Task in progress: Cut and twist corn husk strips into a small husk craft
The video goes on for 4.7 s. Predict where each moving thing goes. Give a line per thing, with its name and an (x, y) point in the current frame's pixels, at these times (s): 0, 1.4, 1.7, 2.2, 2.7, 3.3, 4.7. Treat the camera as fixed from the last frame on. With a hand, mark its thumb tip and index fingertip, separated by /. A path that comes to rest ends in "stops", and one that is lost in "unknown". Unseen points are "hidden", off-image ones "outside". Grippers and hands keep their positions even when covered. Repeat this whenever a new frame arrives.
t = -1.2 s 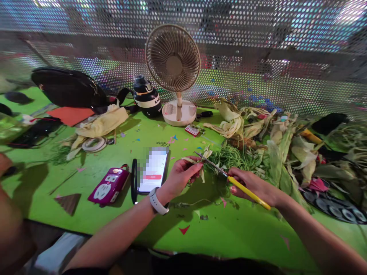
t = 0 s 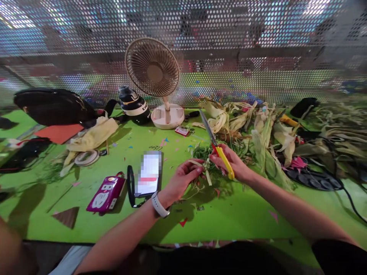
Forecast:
red and yellow handled scissors: (218, 149) (220, 119) (226, 135) (220, 151) (220, 151) (220, 150) (222, 159)
small twisted corn husk strip: (204, 167) (205, 138) (192, 123) (188, 121) (191, 123) (193, 125) (191, 129)
left hand: (203, 169)/(203, 164) (212, 142)/(210, 140) (198, 127)/(195, 124) (193, 126)/(190, 127) (198, 128)/(195, 130) (198, 130)/(195, 132) (201, 133)/(198, 135)
right hand: (208, 161)/(214, 155) (213, 129)/(218, 125) (225, 138)/(221, 143) (215, 156)/(221, 160) (214, 154)/(223, 159) (214, 154)/(224, 158) (219, 161)/(219, 170)

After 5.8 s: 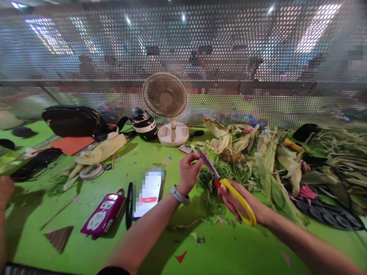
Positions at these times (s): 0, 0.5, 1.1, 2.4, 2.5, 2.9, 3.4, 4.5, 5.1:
red and yellow handled scissors: (224, 183) (240, 176) (234, 183) (231, 177) (229, 179) (231, 189) stops
small twisted corn husk strip: (194, 150) (194, 145) (203, 150) (205, 151) (204, 152) (214, 164) (217, 163) (219, 165) (209, 157)
left hand: (207, 157)/(203, 158) (199, 151)/(192, 146) (206, 155)/(200, 155) (208, 157)/(203, 155) (207, 157)/(203, 155) (215, 163)/(211, 160) (217, 163)/(212, 161) (217, 180)/(213, 173) (207, 161)/(204, 163)
right hand: (218, 189)/(222, 198) (233, 186)/(242, 188) (227, 188)/(236, 192) (227, 181)/(238, 185) (230, 182)/(238, 184) (218, 171)/(217, 175) (225, 164)/(223, 168) (223, 160)/(226, 165) (210, 151)/(213, 156)

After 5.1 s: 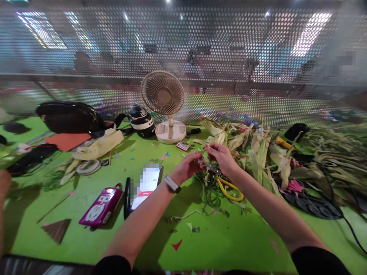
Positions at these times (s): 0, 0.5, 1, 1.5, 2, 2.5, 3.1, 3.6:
small twisted corn husk strip: (205, 152) (197, 149) (194, 149) (194, 150) (196, 150) (199, 143) (206, 144) (198, 145)
left hand: (202, 156)/(200, 158) (187, 148)/(188, 152) (183, 147)/(184, 150) (188, 146)/(189, 147) (191, 144)/(191, 150) (192, 145)/(192, 144) (193, 156)/(193, 151) (201, 154)/(199, 153)
right hand: (205, 146)/(208, 152) (203, 141)/(207, 148) (202, 142)/(205, 148) (199, 145)/(203, 150) (203, 144)/(206, 150) (206, 141)/(210, 148) (210, 138)/(214, 145) (202, 147)/(203, 152)

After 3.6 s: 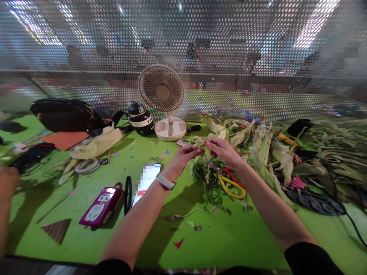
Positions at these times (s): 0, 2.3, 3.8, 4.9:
red and yellow handled scissors: (227, 179) (229, 171) (230, 170) (229, 184)
left hand: (202, 152)/(201, 151) (192, 142)/(189, 145) (197, 144)/(192, 148) (197, 145)/(193, 148)
right hand: (203, 145)/(205, 150) (225, 180)/(231, 183) (224, 177)/(233, 183) (223, 193)/(235, 192)

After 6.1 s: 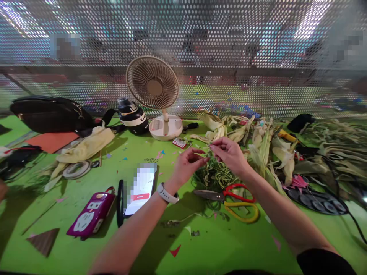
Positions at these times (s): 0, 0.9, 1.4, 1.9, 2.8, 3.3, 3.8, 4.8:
small twisted corn husk strip: (208, 151) (208, 152) (205, 151) (203, 152) (197, 149) (200, 152) (207, 152) (209, 173)
left hand: (211, 161)/(205, 155) (208, 158)/(206, 161) (206, 156)/(204, 152) (203, 153)/(200, 151) (198, 151)/(195, 148) (198, 151)/(197, 151) (209, 157)/(205, 154) (214, 182)/(210, 184)
right hand: (209, 145)/(213, 147) (213, 145)/(210, 147) (207, 150)/(207, 153) (207, 151)/(205, 152) (208, 149)/(206, 145) (204, 153)/(204, 154) (209, 152)/(209, 155) (213, 159)/(215, 162)

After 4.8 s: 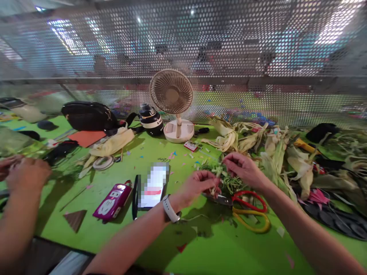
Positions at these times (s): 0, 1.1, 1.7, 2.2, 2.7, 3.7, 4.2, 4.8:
small twisted corn husk strip: (218, 174) (194, 164) hidden hidden hidden hidden hidden hidden
left hand: (222, 183)/(219, 185) (193, 160)/(190, 159) (192, 155)/(190, 150) (217, 168)/(216, 167) (227, 169)/(225, 169) (232, 147)/(228, 147) (221, 129)/(223, 130) (221, 132)/(217, 131)
right hand: (223, 161)/(224, 165) (235, 154)/(237, 158) (232, 166)/(232, 169) (263, 174)/(260, 177) (268, 164)/(275, 168) (222, 129)/(225, 128) (227, 128)/(232, 131) (231, 124)/(237, 127)

